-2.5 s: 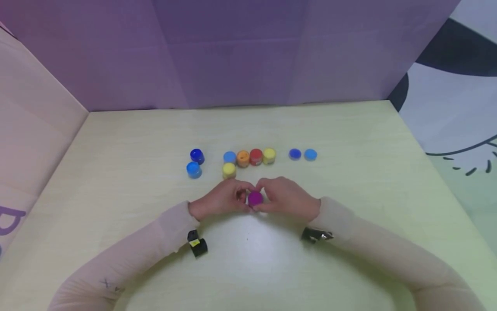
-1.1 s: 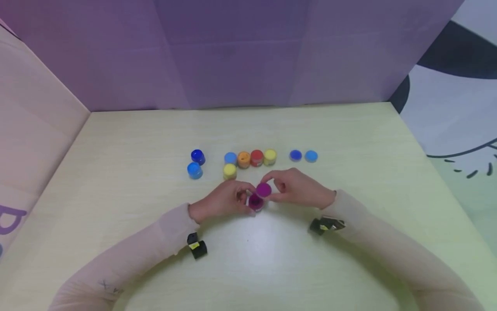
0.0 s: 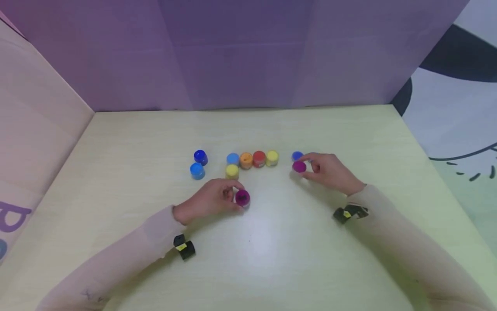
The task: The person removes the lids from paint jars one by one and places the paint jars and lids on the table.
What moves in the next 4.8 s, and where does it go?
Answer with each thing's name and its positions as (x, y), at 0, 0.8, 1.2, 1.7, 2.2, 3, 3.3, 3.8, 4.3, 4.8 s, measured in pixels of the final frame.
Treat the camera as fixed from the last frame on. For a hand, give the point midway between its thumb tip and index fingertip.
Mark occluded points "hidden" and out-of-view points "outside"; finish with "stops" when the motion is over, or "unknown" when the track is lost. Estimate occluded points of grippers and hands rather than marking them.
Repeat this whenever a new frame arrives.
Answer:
magenta paint jar: (242, 200) (234, 197) (223, 193) (208, 188) (198, 187) (193, 185) stops
magenta lid: (299, 167) (327, 157) stops
left hand: (246, 202) (237, 197) (226, 195) (211, 191) (200, 190) (196, 187) (194, 187) (194, 187) (195, 188) (190, 185)
right hand: (302, 169) (328, 159) (331, 160) (331, 162) (330, 162) (300, 160) (286, 160) (276, 159) stops

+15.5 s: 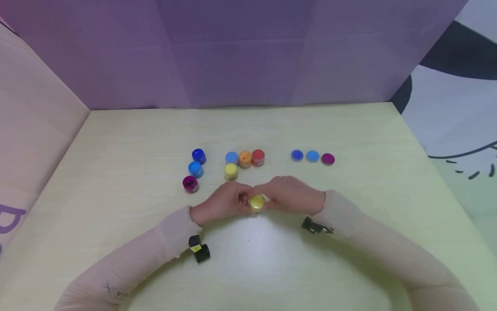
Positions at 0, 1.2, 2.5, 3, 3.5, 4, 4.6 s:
yellow lid: (257, 201) (257, 202) (256, 202) (257, 201) (257, 200) (268, 190) (281, 181)
right hand: (256, 204) (256, 203) (257, 206) (257, 207) (257, 202) (268, 192) (280, 182)

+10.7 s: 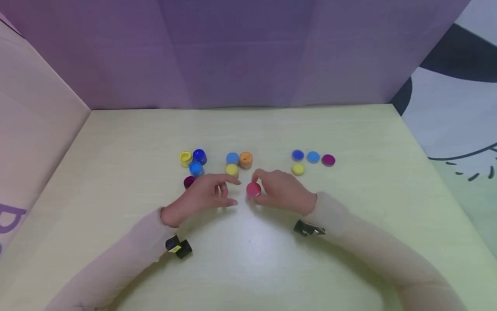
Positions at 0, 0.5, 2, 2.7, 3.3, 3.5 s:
red paint jar with lid: (253, 191) (251, 199) stops
left hand: (240, 193) (249, 200) (254, 202) stops
right hand: (254, 191) (252, 199) (252, 203) stops

